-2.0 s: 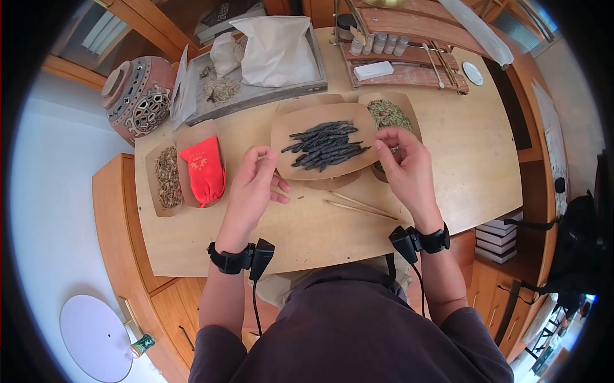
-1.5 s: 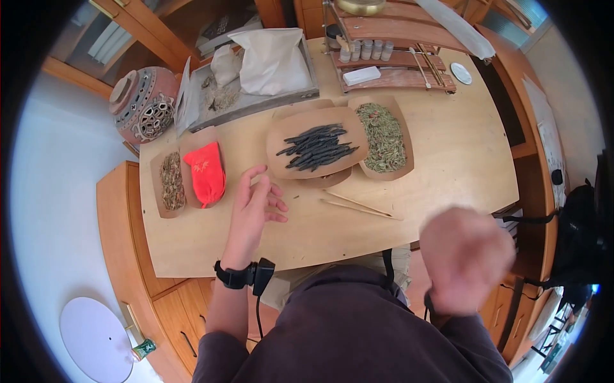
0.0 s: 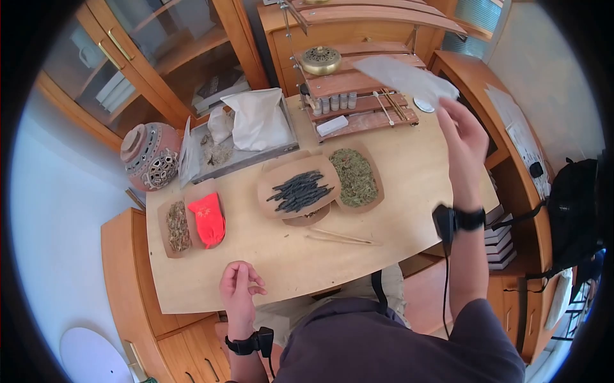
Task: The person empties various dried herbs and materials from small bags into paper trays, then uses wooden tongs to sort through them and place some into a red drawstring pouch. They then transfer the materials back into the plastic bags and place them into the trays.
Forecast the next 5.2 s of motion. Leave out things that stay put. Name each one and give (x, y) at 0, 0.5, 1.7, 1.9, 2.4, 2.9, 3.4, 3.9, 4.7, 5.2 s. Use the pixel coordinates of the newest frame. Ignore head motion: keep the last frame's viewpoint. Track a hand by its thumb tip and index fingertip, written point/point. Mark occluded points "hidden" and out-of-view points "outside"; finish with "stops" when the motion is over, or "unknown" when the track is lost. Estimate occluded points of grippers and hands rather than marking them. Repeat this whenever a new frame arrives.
translucent white sachet bag: (407, 79) (292, 257) (231, 279) (239, 275) (252, 264) (255, 264) (275, 268) (271, 266) (240, 268) (241, 267)
wooden tongs: (340, 237) (340, 237) (340, 237) (340, 237) (340, 237) (340, 237) (340, 237) (340, 225) (340, 201) (318, 179)
left hand: (243, 265)/(250, 267) (221, 261)/(250, 240) (241, 295)/(239, 285) (249, 289)/(250, 282) (261, 277)/(260, 279) (274, 280)/(270, 277) (293, 288)/(267, 240) (288, 284)/(252, 237) (250, 284)/(228, 256) (217, 283)/(220, 260)
right hand: (439, 113)/(440, 101) (349, 264)/(346, 259) (249, 312)/(240, 282) (254, 299)/(248, 276) (289, 263)/(291, 260) (288, 264)/(290, 260) (290, 272)/(290, 270) (298, 262)/(295, 250) (358, 216)/(352, 207) (340, 182)/(328, 175)

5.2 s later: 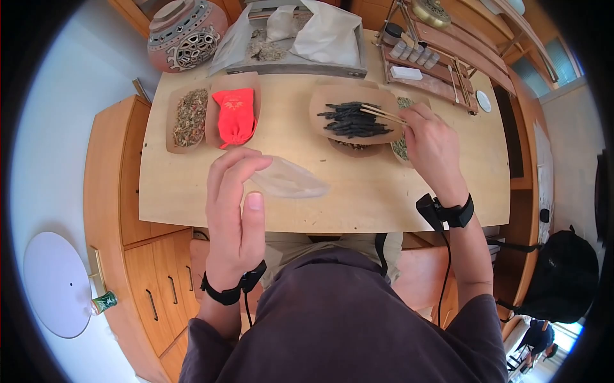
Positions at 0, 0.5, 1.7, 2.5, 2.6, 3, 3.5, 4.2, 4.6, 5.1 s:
translucent white sachet bag: (288, 179) (297, 174) (313, 179) (307, 179) (307, 180) (315, 183) (315, 186) (328, 187) (332, 166) (323, 163)
wooden tongs: (386, 115) (387, 144) (395, 135) (393, 125) (392, 124) (396, 149) (348, 190) (377, 164) (388, 140) (425, 98)
black rolled herb stick: hidden hidden hidden hidden hidden (358, 126) (298, 184) hidden hidden hidden
left hand: (253, 193)/(262, 162) (267, 171)/(278, 156) (283, 185)/(294, 163) (274, 190)/(294, 159) (275, 192)/(296, 159) (280, 193)/(303, 155) (279, 195)/(302, 156) (300, 203)/(326, 167) (303, 199)/(292, 154) (275, 197)/(274, 158)
right hand: (412, 128)/(403, 116) (411, 166)/(407, 149) (421, 151)/(416, 141) (422, 136)/(412, 127) (423, 136)/(413, 126) (416, 170)/(413, 154) (376, 201)/(371, 184) (349, 208)/(361, 173) (361, 175)/(360, 165) (385, 158)/(380, 150)

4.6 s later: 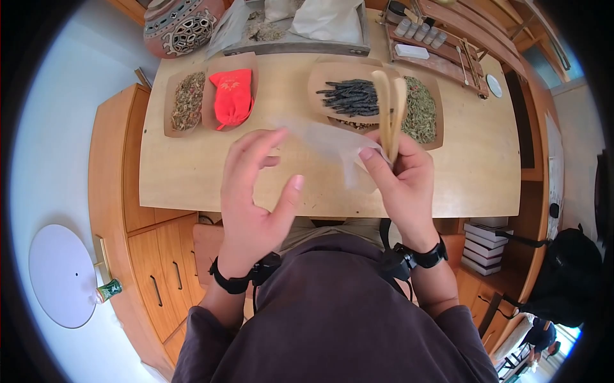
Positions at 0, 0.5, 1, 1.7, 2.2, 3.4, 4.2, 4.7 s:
translucent white sachet bag: (328, 144) (316, 140) (308, 148) (301, 162) (320, 155) (321, 121) (259, 133) (244, 145)
wooden tongs: (390, 117) (426, 68) (407, 90) (389, 133) (417, 130) (432, 110) (379, 112) (358, 104)
black rolled herb stick: hidden hidden (277, 169) (273, 170) hidden hidden hidden (240, 163)
left hand: (296, 179)/(282, 130) (267, 178)/(267, 137) (250, 160)/(249, 137) (239, 161)/(246, 146) (253, 158)/(261, 133) (291, 125)/(300, 96) (231, 150)/(235, 119) (214, 159)/(220, 128)
right hand: (359, 154)/(359, 143) (384, 134)/(379, 125) (366, 143)/(362, 139) (358, 157)/(355, 149) (372, 151)/(370, 142) (440, 139)/(430, 122) (409, 136)/(402, 119) (394, 119)/(381, 104)

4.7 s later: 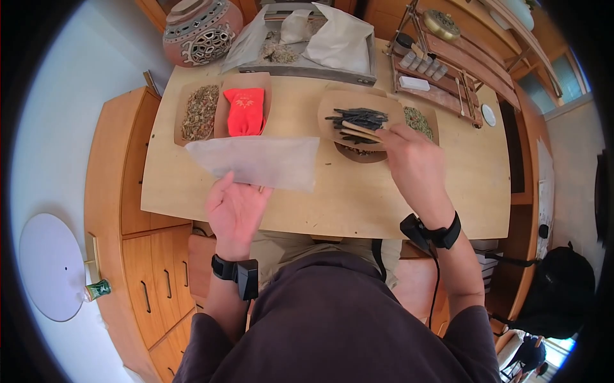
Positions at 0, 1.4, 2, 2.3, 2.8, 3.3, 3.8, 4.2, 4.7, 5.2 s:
translucent white sachet bag: (257, 162) (293, 145) (290, 148) (297, 149) (296, 145) (285, 142) (295, 151) (304, 159) (327, 158) (325, 181)
wooden tongs: (365, 133) (379, 179) (377, 172) (362, 182) (354, 188) (344, 188) (396, 161) (346, 154) (357, 137) (348, 135)
black rolled herb stick: (251, 179) (279, 162) (257, 162) (259, 162) (263, 156) (256, 146) (269, 154) (286, 161) hidden hidden
black rolled herb stick: hidden (356, 159) (352, 151) (324, 154) (317, 164) (299, 169) (299, 183) (314, 190) (318, 190) (322, 190)
left hand: (228, 173)/(235, 144) (261, 147)/(272, 125) (261, 149)/(273, 127) (268, 150)/(279, 127) (289, 153)/(291, 129) (279, 151)/(283, 130) (286, 157)/(293, 137) (305, 171)/(314, 148) (324, 211)/(313, 201) (310, 180)/(305, 162)
right hand: (396, 148)/(385, 134) (385, 203)/(389, 184) (381, 200)/(380, 183) (362, 201)/(365, 185) (356, 198)/(356, 180) (360, 201)/(356, 184) (363, 194)/(374, 170) (346, 179)/(344, 157) (348, 172)/(352, 159) (338, 167)/(345, 157)

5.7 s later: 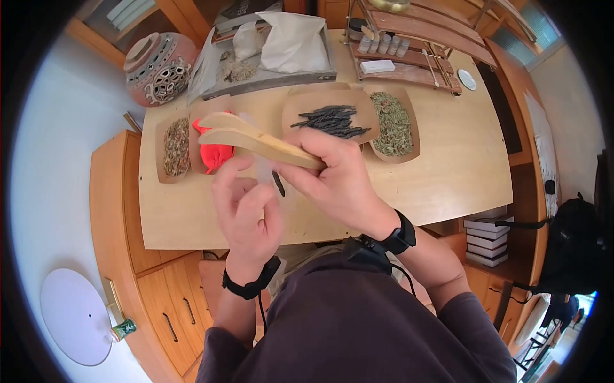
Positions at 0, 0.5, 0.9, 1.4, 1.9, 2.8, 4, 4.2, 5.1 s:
translucent white sachet bag: (273, 177) (270, 162) (269, 167) (277, 165) (281, 168) (285, 169) (279, 171) stops
wooden tongs: (261, 144) (367, 124) (356, 121) (369, 123) (329, 179) (346, 182) (364, 133) (347, 130) (334, 187)
black rolled herb stick: (278, 183) (281, 186) (279, 178) (287, 177) (294, 182) (292, 179) (290, 185) (287, 187) hidden
black rolled herb stick: hidden hidden hidden (343, 108) (265, 177) (285, 168) (284, 175) (282, 175) hidden
left hand: (264, 189)/(271, 185) (257, 191)/(277, 168) (251, 189)/(268, 158) (261, 185)/(282, 153) (267, 183)/(287, 147) (267, 189)/(288, 149) (263, 194)/(275, 150) (265, 198)/(275, 155) (268, 198)/(280, 152)
right hand: (281, 169)/(280, 152) (384, 138)/(385, 122) (378, 131)/(373, 120) (389, 136)/(386, 124) (351, 193)/(348, 177) (369, 195)/(370, 179) (386, 148)/(384, 136) (373, 141)/(369, 131) (368, 200)/(365, 181)

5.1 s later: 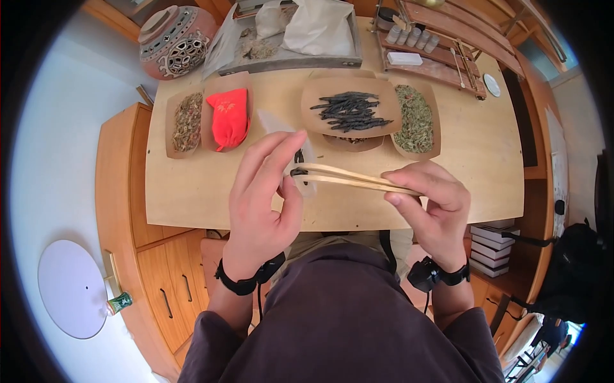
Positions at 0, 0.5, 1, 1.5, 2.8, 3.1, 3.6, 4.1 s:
wooden tongs: (353, 178) (368, 179) (392, 111) (380, 114) (338, 187) (388, 133) (382, 123) (387, 122)
right hand: (387, 196)/(387, 176) (400, 192)/(400, 176) (407, 125)/(409, 114) (395, 126)/(398, 121) (379, 210)/(377, 188) (413, 159)/(413, 143) (403, 139)/(403, 125) (405, 136)/(404, 122)

